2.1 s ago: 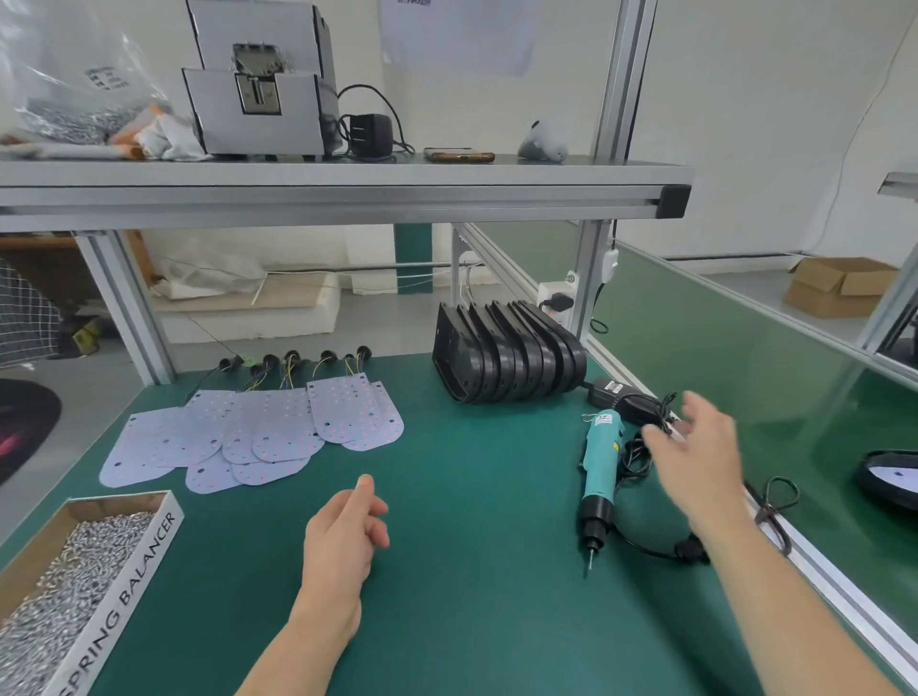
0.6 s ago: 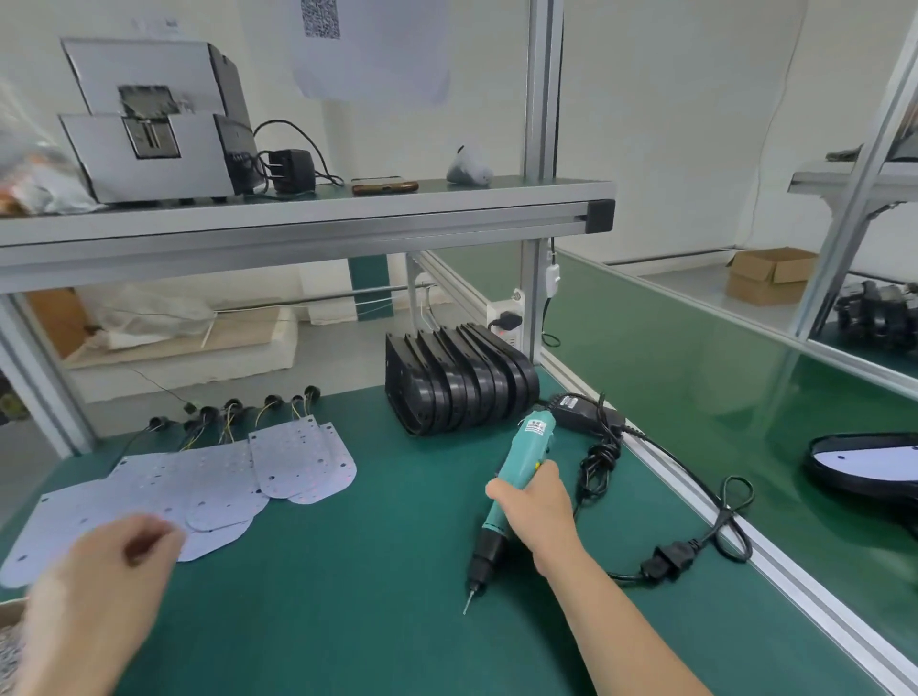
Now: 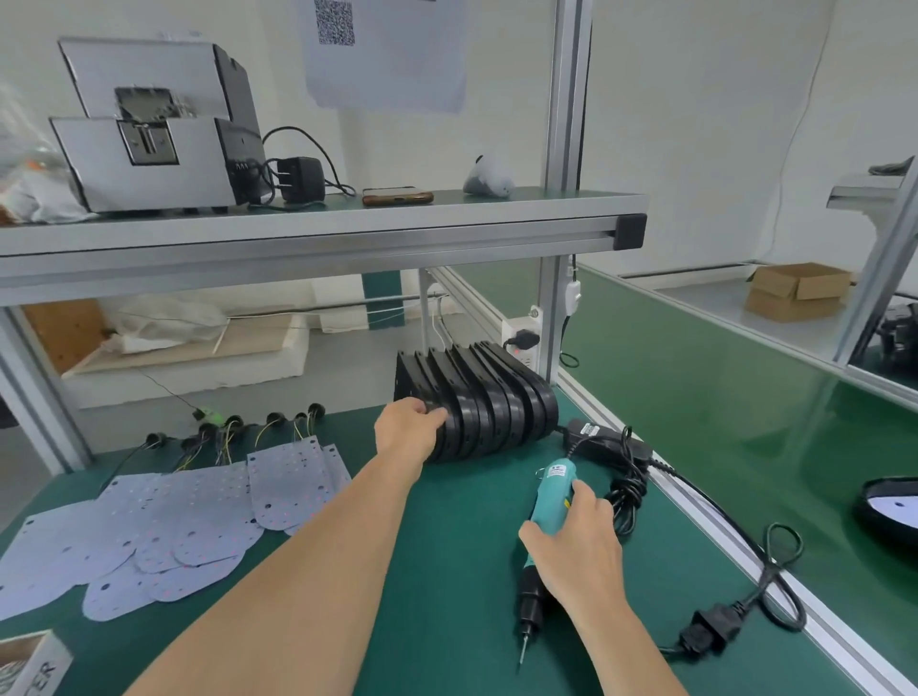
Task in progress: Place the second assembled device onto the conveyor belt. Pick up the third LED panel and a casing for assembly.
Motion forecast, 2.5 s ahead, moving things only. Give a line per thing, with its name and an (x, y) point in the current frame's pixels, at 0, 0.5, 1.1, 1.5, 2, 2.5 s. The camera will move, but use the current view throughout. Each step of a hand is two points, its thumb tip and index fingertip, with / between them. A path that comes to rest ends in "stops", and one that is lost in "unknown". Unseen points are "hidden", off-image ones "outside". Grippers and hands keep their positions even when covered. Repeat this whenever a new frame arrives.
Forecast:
black plastic casing: (416, 395) (365, 516) (389, 601) (379, 581) (374, 569) (380, 595)
white LED panel with cable: (43, 560) (43, 560) (43, 560) (10, 564) (72, 595) (34, 588)
left hand: (440, 406)/(430, 417) (433, 588)/(404, 587) (273, 494)/(261, 525) (92, 505)/(87, 497) (97, 496)/(77, 498) (77, 461)/(63, 495)
right hand: (530, 523)/(564, 486) (523, 505)/(551, 473) (429, 565)/(421, 541) (413, 555)/(410, 517) (408, 547)/(403, 505) (413, 554)/(408, 530)

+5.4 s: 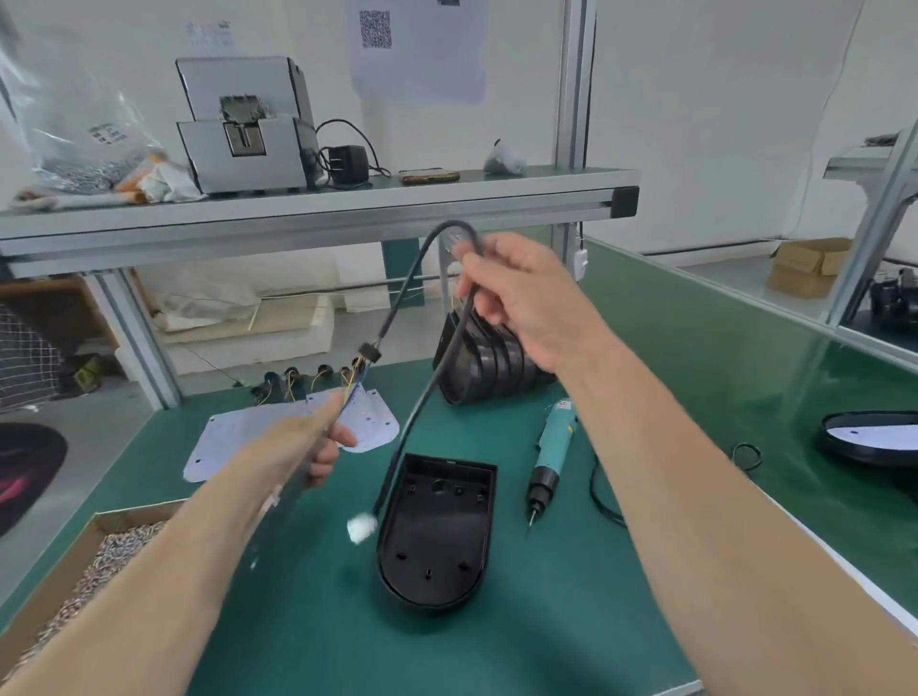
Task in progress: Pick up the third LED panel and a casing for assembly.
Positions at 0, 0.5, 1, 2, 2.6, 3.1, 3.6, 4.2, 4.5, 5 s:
black plastic casing: (438, 531) (438, 531) (438, 531) (447, 504) (439, 473) (434, 422) (389, 366) (408, 375) (434, 372) (427, 374)
white LED panel with cable: (287, 502) (323, 572) (336, 589) (335, 581) (327, 563) (320, 536) (289, 523) (371, 513) (410, 522) (462, 486)
left hand: (339, 388)/(348, 441) (399, 445)/(370, 477) (417, 487)/(401, 500) (421, 442)/(398, 464) (412, 423)/(421, 440) (400, 378)/(398, 408) (361, 350)/(381, 378) (350, 355)/(349, 394) (404, 358)/(395, 370) (411, 413)/(418, 368)
right hand: (466, 262)/(456, 261) (499, 247)/(485, 250) (506, 244)/(493, 244) (512, 188)/(498, 190) (515, 198)/(489, 199) (491, 302)/(459, 298) (472, 370)/(451, 370) (460, 309)/(461, 314) (429, 344)/(448, 335) (438, 339)/(442, 338)

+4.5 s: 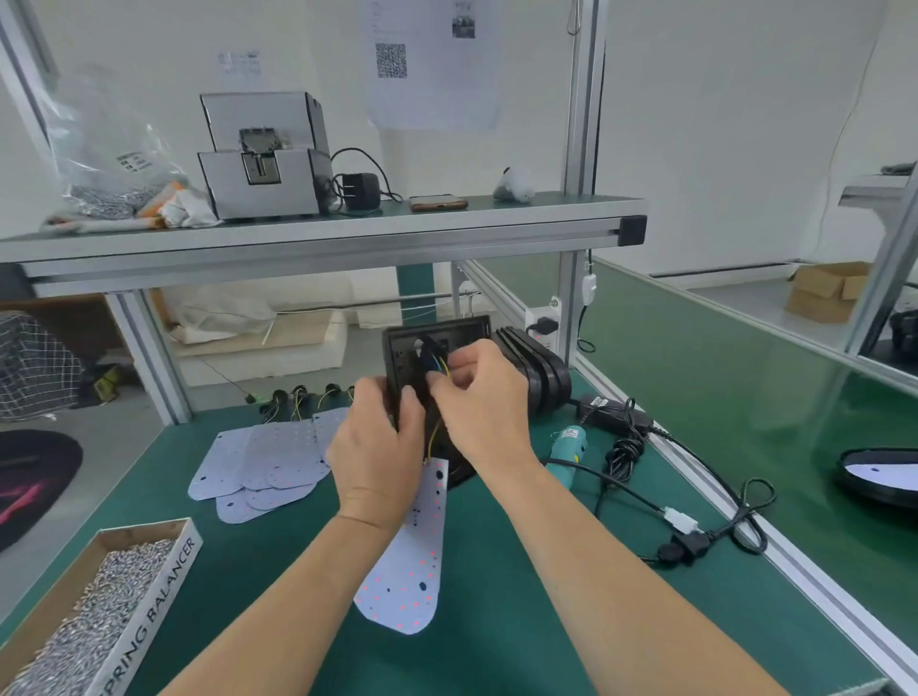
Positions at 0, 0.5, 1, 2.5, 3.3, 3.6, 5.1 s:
black plastic casing: (435, 399) (428, 401) (429, 445) (413, 460) (425, 491) (441, 499) (437, 528)
white LED panel with cable: (406, 552) (460, 516) (494, 514) (462, 484) (428, 494) (443, 502) (433, 530)
left hand: (406, 384)/(396, 396) (411, 439)/(419, 394) (390, 449)/(418, 411) (393, 465)/(382, 420) (397, 434)/(386, 410) (408, 442)/(416, 432) (433, 464)/(422, 438)
right hand: (430, 371)/(450, 362) (440, 366)/(444, 365) (447, 386)/(449, 379) (475, 474)/(471, 378) (447, 461)/(461, 410) (473, 459)/(451, 400) (471, 457)/(467, 449)

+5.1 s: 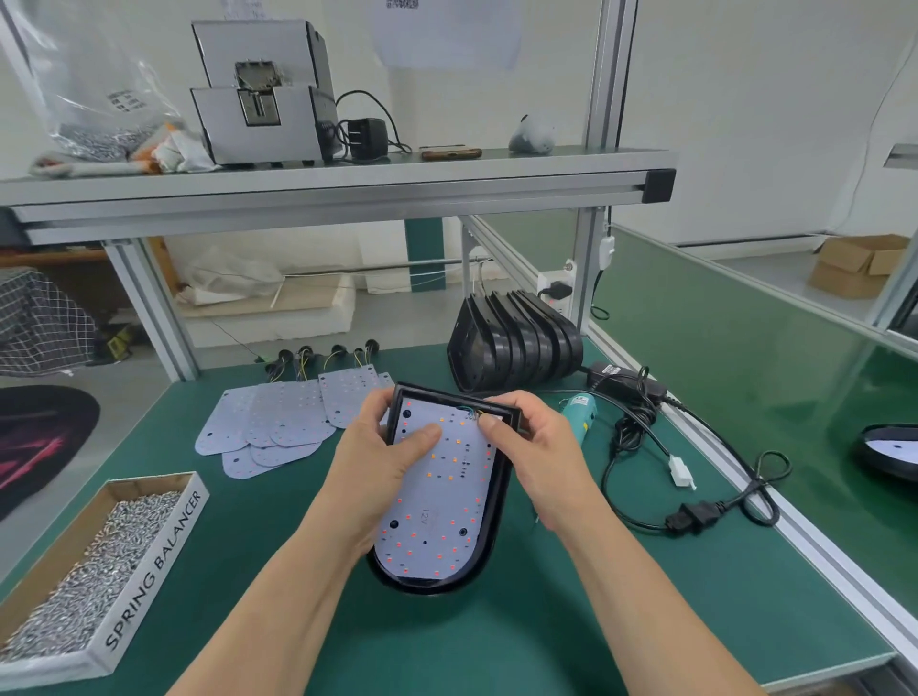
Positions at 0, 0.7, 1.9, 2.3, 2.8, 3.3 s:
black plastic casing: (442, 489) (443, 493) (407, 497) (389, 507) (399, 515) (406, 515)
white LED panel with cable: (438, 491) (440, 495) (413, 511) hidden hidden hidden
left hand: (438, 425)/(428, 398) (440, 422)/(437, 404) (373, 465)/(379, 434) (359, 444)/(349, 440) (330, 482)/(356, 426) (400, 425)/(395, 436)
right hand: (478, 419)/(474, 411) (468, 423)/(481, 422) (442, 455)/(418, 429) (444, 477)/(432, 465) (426, 429)/(452, 448) (407, 415)/(423, 434)

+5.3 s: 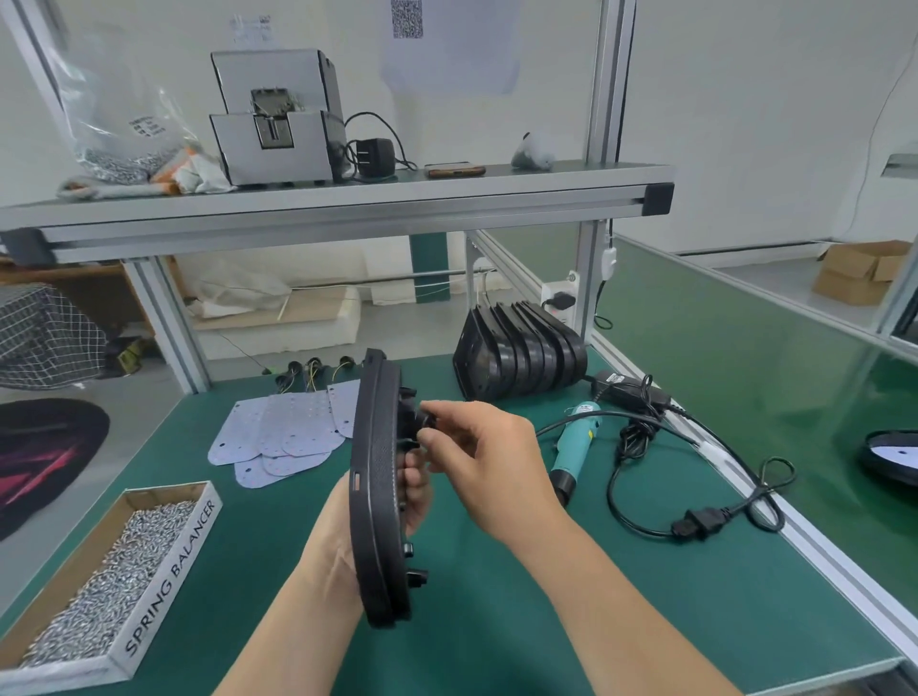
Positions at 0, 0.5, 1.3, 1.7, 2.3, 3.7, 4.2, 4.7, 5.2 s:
black plastic casing: hidden hidden (417, 517) (451, 532) (451, 504) (443, 518) stops
white LED panel with cable: hidden hidden (416, 521) (450, 537) (451, 508) (443, 521) (443, 521) (444, 529) (453, 539)
right hand: (426, 431)/(420, 411) (428, 441)/(431, 412) (482, 416)/(468, 416) (465, 471)/(450, 439) (464, 477)/(470, 448) (474, 501)/(478, 506) (473, 504)/(481, 510) (471, 503)/(476, 507) (541, 441)/(584, 423)

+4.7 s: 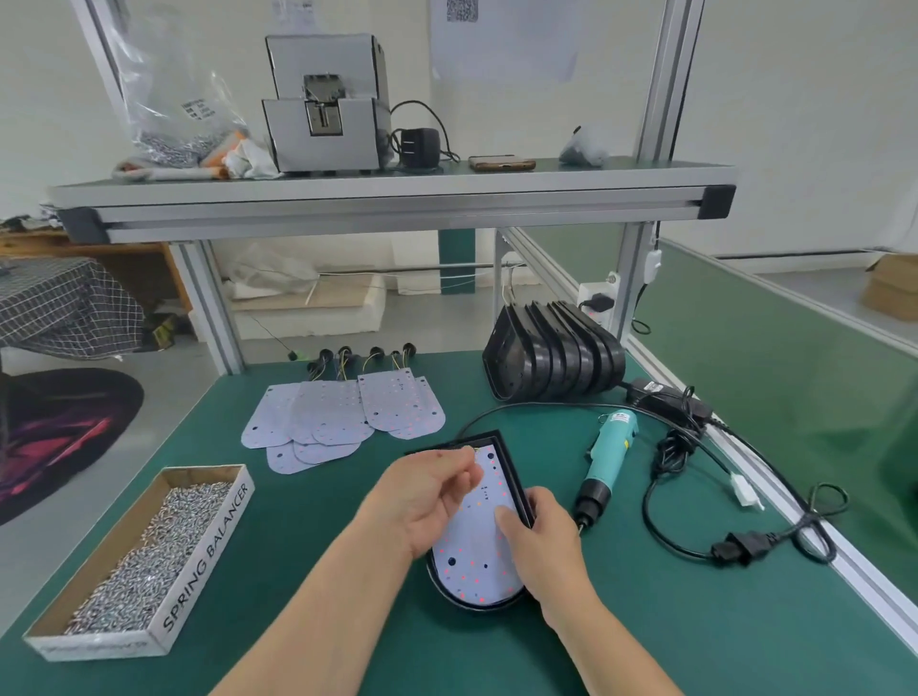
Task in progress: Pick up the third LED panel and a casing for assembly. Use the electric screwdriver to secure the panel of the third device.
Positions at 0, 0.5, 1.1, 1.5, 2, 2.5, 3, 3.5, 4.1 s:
teal electric screwdriver: (604, 465) (604, 461) (654, 435) (716, 409) (681, 434) (635, 384) (606, 376) (608, 387) (609, 390)
left hand: (474, 462)/(474, 462) (493, 487)/(493, 485) (495, 487)/(498, 488) (497, 497)/(498, 487) (498, 499)/(498, 489) (491, 485)/(496, 488) stops
right hand: (502, 507)/(508, 512) (575, 448)/(621, 432) (679, 391)/(638, 393) (703, 381)/(711, 385) (652, 417)/(668, 423) (609, 362)/(620, 374) (588, 360)/(594, 375) (590, 368)/(598, 389) (589, 371)/(595, 391)

